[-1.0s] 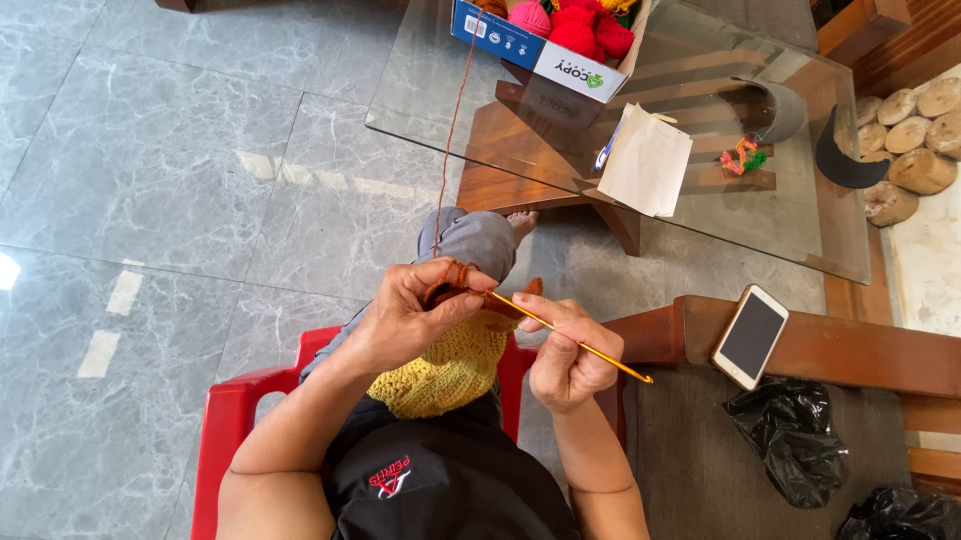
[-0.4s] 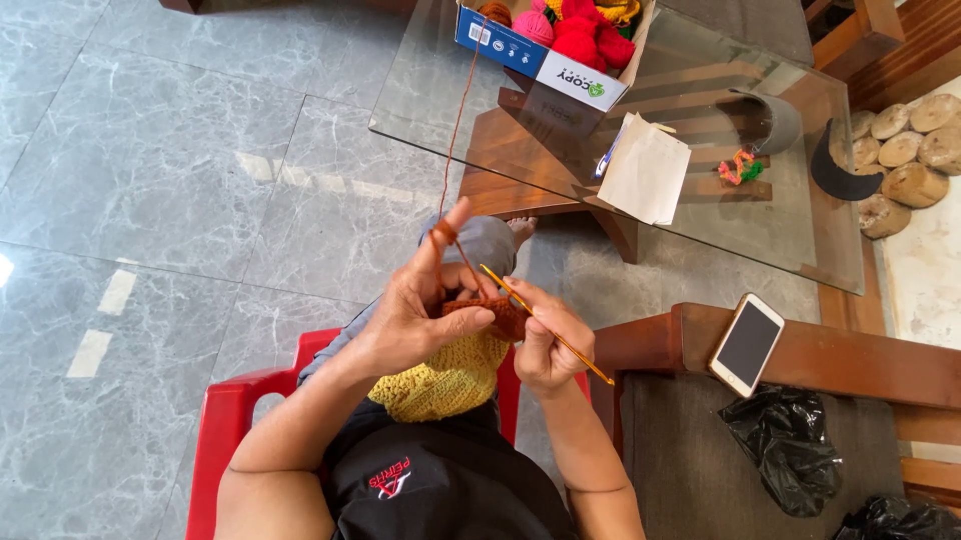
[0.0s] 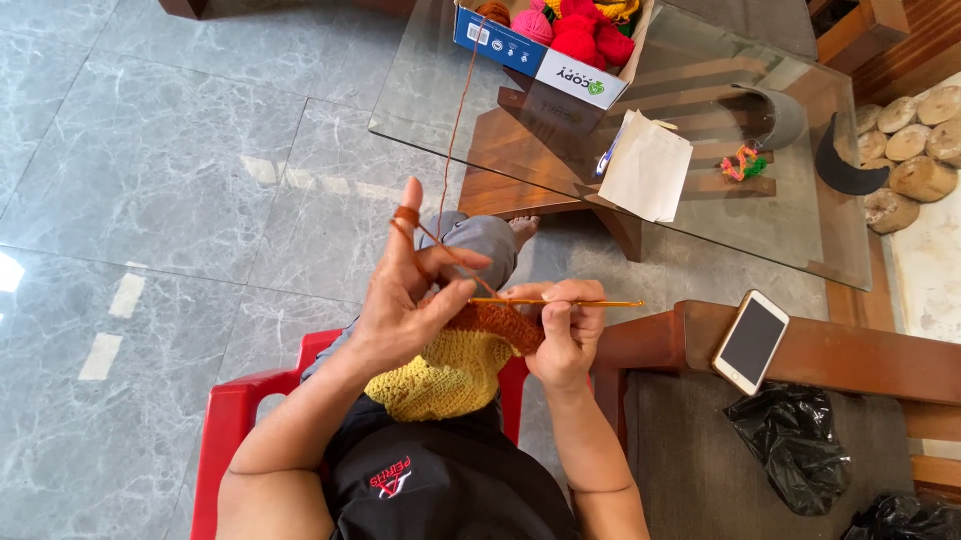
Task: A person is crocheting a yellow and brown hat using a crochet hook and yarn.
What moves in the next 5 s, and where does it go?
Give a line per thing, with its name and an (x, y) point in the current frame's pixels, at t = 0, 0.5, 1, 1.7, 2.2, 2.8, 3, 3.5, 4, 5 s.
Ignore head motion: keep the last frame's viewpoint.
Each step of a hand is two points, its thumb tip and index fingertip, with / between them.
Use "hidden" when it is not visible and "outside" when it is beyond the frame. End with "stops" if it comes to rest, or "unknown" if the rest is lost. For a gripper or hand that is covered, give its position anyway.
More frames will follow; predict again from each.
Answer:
gold crochet hook: (559, 303) (576, 310) (547, 307) (585, 296) (513, 319) (578, 346) (559, 324) (519, 322) (566, 339) (579, 334)
left hand: (472, 286)/(418, 187) (447, 287)/(481, 266) (514, 323)/(499, 228) (495, 312)/(497, 256) (489, 301)/(476, 237) (484, 307)/(474, 271) (492, 311)/(481, 274) (507, 309)/(467, 213) (488, 310)/(476, 221) (484, 311)/(486, 249)
right hand: (563, 304)/(556, 301) (571, 307)/(570, 309) (531, 300)/(537, 298) (589, 292)/(581, 298) (501, 311)/(501, 313) (575, 346)/(570, 338) (560, 327)/(557, 323) (507, 320)/(512, 320) (555, 335)/(533, 318) (572, 333)/(567, 330)

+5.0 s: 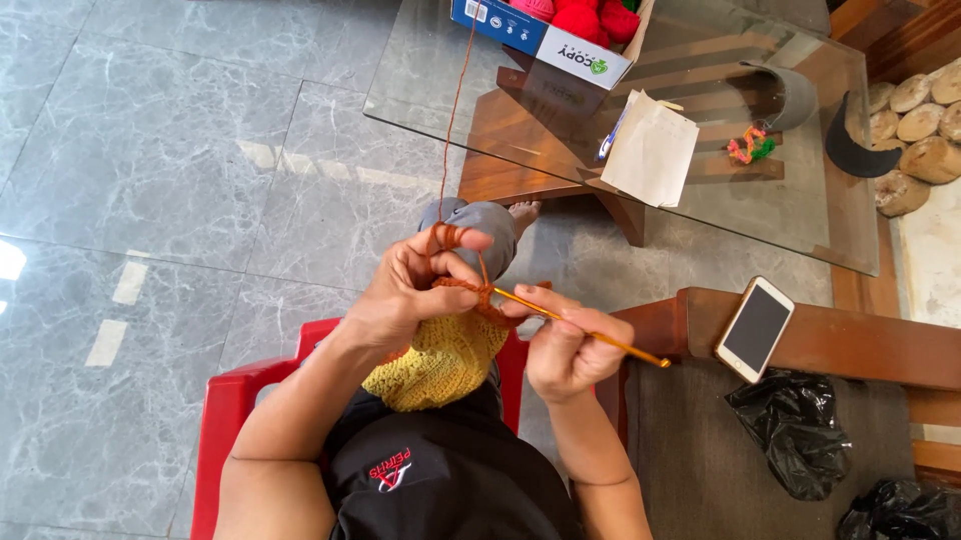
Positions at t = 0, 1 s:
gold crochet hook: (580, 327) (574, 298)
right hand: (573, 326)/(567, 323) (579, 301)/(572, 295)

